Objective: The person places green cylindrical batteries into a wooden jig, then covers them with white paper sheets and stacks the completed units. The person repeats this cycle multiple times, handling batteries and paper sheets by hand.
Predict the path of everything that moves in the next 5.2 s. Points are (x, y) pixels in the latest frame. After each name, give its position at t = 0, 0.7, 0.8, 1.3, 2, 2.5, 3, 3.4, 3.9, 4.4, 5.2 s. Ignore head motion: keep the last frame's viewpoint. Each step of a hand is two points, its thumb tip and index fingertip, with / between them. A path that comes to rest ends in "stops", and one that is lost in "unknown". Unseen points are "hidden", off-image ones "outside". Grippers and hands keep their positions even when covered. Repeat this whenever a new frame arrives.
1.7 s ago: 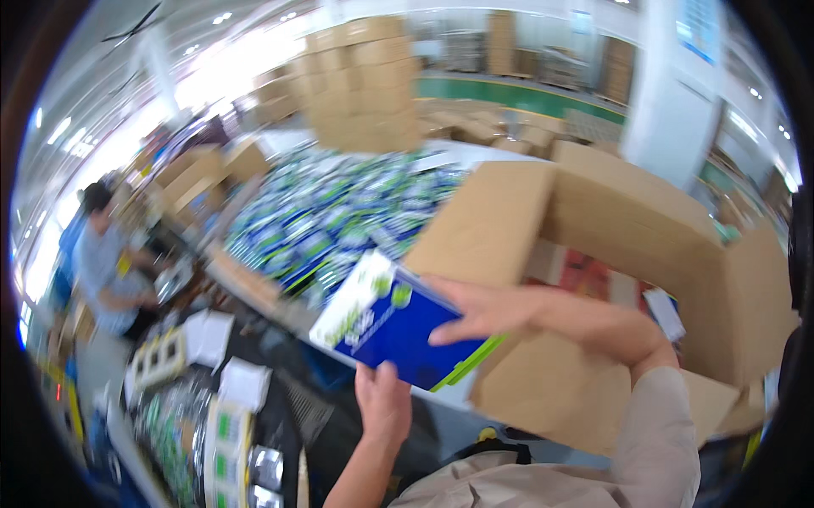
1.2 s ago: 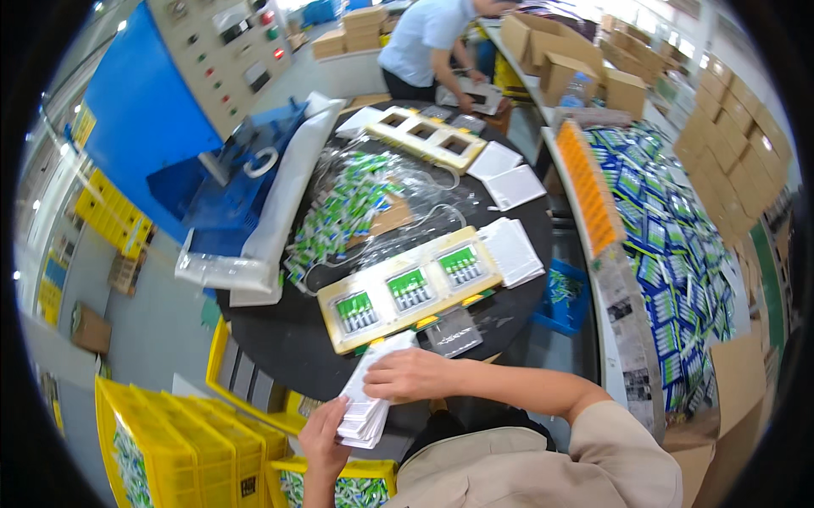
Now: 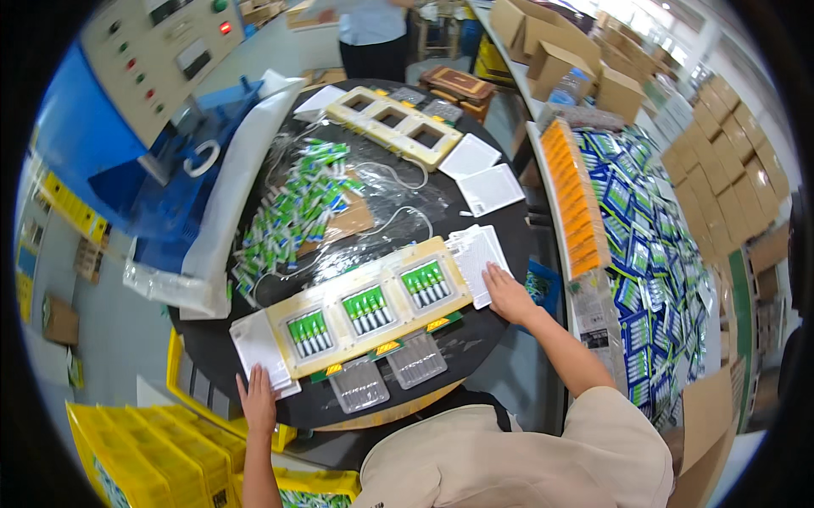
stack of printed backing cards: (261, 352) (255, 352) (255, 352) (255, 352) (255, 352) (255, 352) (255, 352) (255, 352) (255, 352) (246, 351) (201, 376)
white backing card: (258, 345) (305, 338) (306, 338) (314, 335) (312, 334) (313, 334) (314, 335) (313, 336) (317, 332) (311, 339) (311, 339)
white backing card: (481, 264) (432, 285) (433, 284) (428, 289) stops
white backing card: hidden (481, 260) (481, 260) (481, 260) (400, 293) (485, 251) (378, 312) (371, 314) stops
loose stack of white cards: (481, 264) (481, 261) (481, 261) (481, 261) (481, 261) (482, 262) (482, 261) (482, 261) (482, 261) (474, 266) (172, 340)
left hand: (275, 392)/(263, 371) (309, 382)/(311, 363) (316, 382)/(320, 362) (334, 377)/(324, 356) (341, 365)/(327, 348) (341, 374)/(331, 359) (346, 384)/(330, 360) (341, 382)/(323, 357) (345, 350)/(317, 329) (276, 368)/(266, 356) (262, 419)/(260, 412)
right hand: (492, 302)/(485, 272) (448, 314)/(437, 293) (445, 315)/(433, 295) (476, 301)/(456, 268) (431, 323)/(420, 310) (500, 282)/(491, 271) (406, 341)/(395, 329) (393, 355)/(381, 340) (371, 331)/(358, 301) (491, 235)/(494, 221) (522, 235)/(532, 235)

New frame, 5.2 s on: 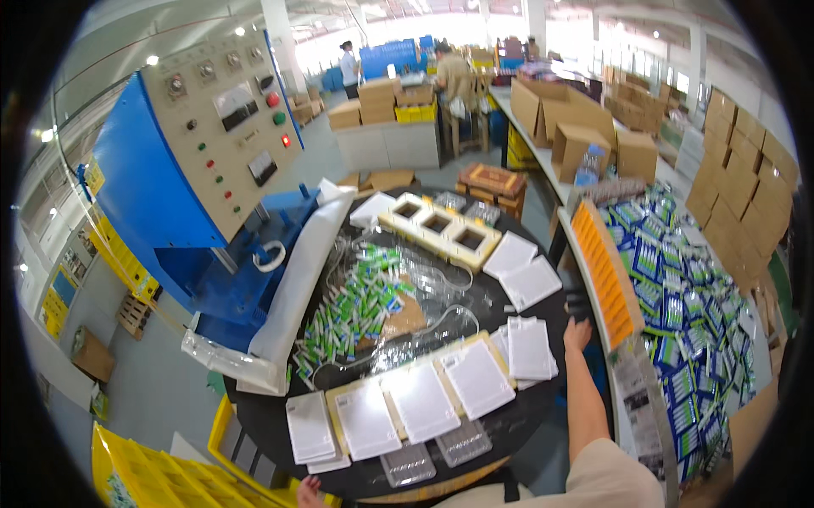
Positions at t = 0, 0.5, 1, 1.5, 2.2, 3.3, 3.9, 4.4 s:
round black turntable: (397, 330) (391, 331) (387, 339) (378, 351) (383, 344) stops
clear plastic blister tray: hidden (506, 231) (506, 231) (506, 231) (445, 446) (409, 397) stops
clear plastic blister tray: hidden (474, 213) (474, 213) (474, 213) (382, 463) (387, 461) (350, 411) (354, 410)
clear plastic blister tray: hidden hidden hidden hidden hidden (445, 448) (449, 447) (400, 420)
left hand: (308, 488)/(307, 482) (351, 499)/(363, 496) outside/(380, 507) (292, 477)/(305, 464) (355, 473)/(347, 468) (391, 485)/(389, 483) (349, 425)/(349, 425) (361, 435)/(350, 428)
right hand: (563, 318)/(572, 316) (556, 372)/(552, 380) (531, 391)/(529, 389) (485, 449)/(484, 434) (455, 459)/(454, 456) (418, 416)/(409, 411) (453, 475)/(447, 467) (382, 435)/(381, 425)

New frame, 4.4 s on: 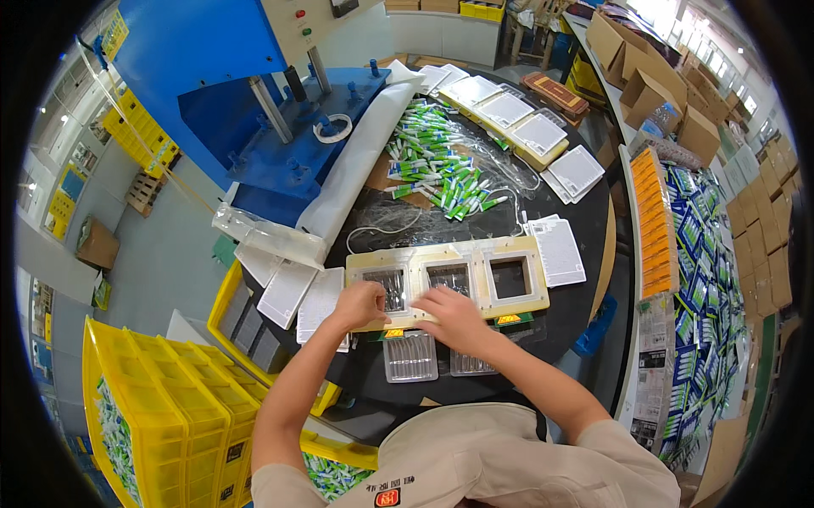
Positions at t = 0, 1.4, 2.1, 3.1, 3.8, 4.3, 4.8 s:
clear plastic blister tray: (439, 309) (507, 273) stops
green and white tube: hidden (487, 203) (379, 278) (364, 280) stops
green and white tube: hidden (448, 192) (350, 293) (371, 277) stops
green and white tube: hidden hidden hidden (435, 196) (385, 286) (388, 283) (380, 278)
green and white tube: hidden hidden (400, 191) (400, 191) (392, 200) (348, 252) (371, 305)
left hand: (386, 321)/(375, 310) (460, 222)/(454, 216) (355, 315)/(350, 305) (361, 267)/(367, 255) (392, 212)/(391, 206) (355, 258)/(355, 245) (376, 319)/(371, 301)
right hand: (417, 324)/(418, 312) (499, 208)/(492, 199) (389, 310)/(380, 295) (440, 203)/(443, 199) (401, 317)/(392, 304) (397, 305)/(395, 292) (388, 254)/(388, 247)

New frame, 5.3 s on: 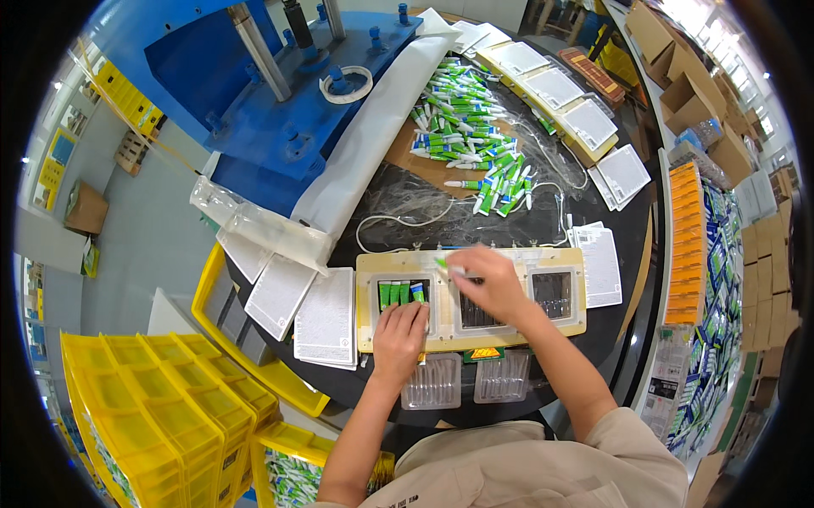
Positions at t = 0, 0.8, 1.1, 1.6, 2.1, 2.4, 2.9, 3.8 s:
green and white tube: (448, 265) (424, 291) (422, 294) stops
green and white tube: (466, 184) (466, 184) (466, 184) (466, 184) (466, 184) (466, 184) (470, 185) (473, 298)
left hand: (420, 325)/(425, 306) (412, 333)/(416, 312) (412, 333)/(415, 314) (412, 333)/(415, 315) (408, 334)/(410, 310) (410, 334)/(401, 300) (428, 343)/(416, 304) (404, 331)/(393, 296)
right hand: (452, 279)/(450, 262) (434, 324)/(424, 307) (436, 329)/(428, 316) (439, 332)/(433, 322) (425, 334)/(426, 314) (430, 317)/(429, 300) (468, 205)/(465, 196) (475, 316)/(473, 302)

